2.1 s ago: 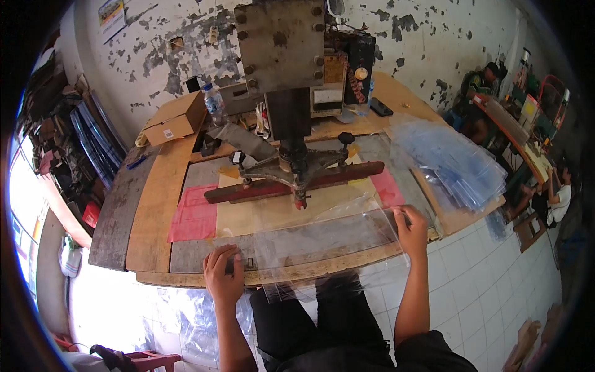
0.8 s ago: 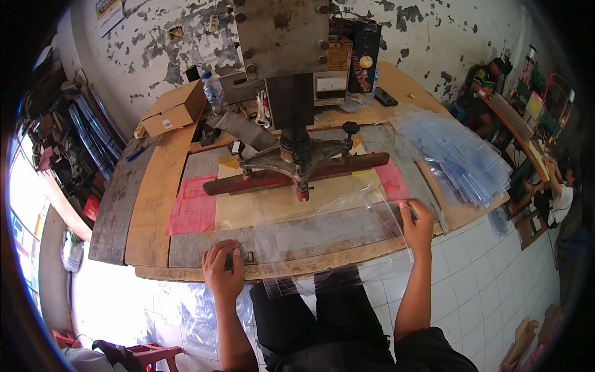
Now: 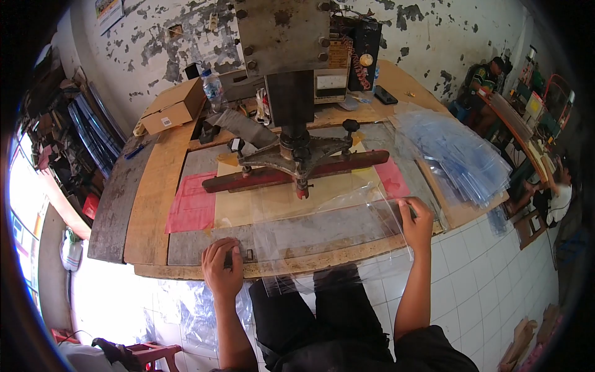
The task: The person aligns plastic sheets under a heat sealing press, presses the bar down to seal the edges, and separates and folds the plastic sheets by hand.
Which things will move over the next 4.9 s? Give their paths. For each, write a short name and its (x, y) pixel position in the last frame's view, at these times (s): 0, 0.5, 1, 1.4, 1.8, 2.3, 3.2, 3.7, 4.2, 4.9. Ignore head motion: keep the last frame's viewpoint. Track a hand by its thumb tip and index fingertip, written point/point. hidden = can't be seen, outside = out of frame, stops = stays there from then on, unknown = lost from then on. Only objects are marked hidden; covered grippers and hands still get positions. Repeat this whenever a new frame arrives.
clear plastic sheet: (331, 240) (331, 241) (331, 243) (332, 244) (331, 238) (317, 255) (306, 257) (306, 254) (306, 254) (311, 252)
left hand: (234, 249)/(234, 245) (234, 249)/(235, 245) (234, 250)/(233, 246) (235, 251)/(234, 246) (236, 251)/(234, 247) (239, 249)/(233, 240) (246, 242)/(244, 234) (245, 239)/(236, 222) (239, 237)/(228, 219) (249, 244)/(244, 226)
right hand: (402, 202)/(402, 202) (402, 202)/(402, 203) (400, 202)/(400, 201) (390, 204)/(390, 197) (370, 186)/(371, 180) (380, 210)/(378, 196) (377, 224)/(374, 206) (374, 225)/(373, 213) (378, 220)/(377, 211) (379, 219)/(377, 209)

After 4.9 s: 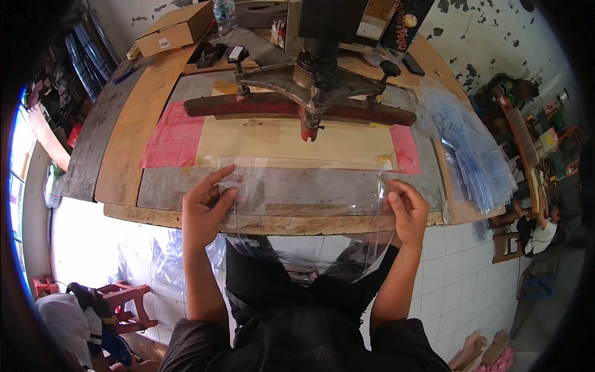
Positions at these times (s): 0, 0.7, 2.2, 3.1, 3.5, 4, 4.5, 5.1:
clear plastic sheet: (305, 215) (300, 221) (302, 218) (304, 220) (309, 226) (317, 228) (314, 228) (333, 275)
left hand: (232, 192)/(230, 169) (235, 193)/(233, 168) (234, 193)/(231, 166) (235, 194)/(232, 165) (321, 218)/(331, 190) (330, 207)/(337, 182) (288, 199)/(291, 176) (274, 314)/(275, 292)
right hand: (389, 193)/(388, 181) (374, 191)/(370, 179) (373, 193)/(364, 172) (373, 196)/(366, 173) (373, 202)/(366, 181) (374, 205)/(367, 183) (373, 202)/(372, 177) (384, 257)/(389, 252)

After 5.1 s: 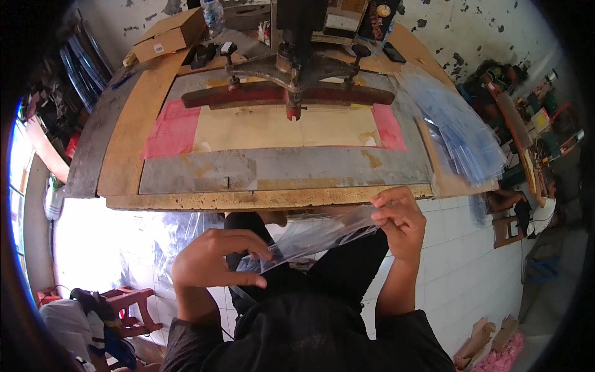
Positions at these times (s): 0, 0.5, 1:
clear plastic sheet: (321, 234) (286, 284) (287, 265)
left hand: (266, 277)/(266, 254) (317, 254)/(322, 250) (298, 235)/(304, 225)
right hand: (370, 217)/(374, 210) (326, 278)/(325, 251) (329, 248)/(330, 232)

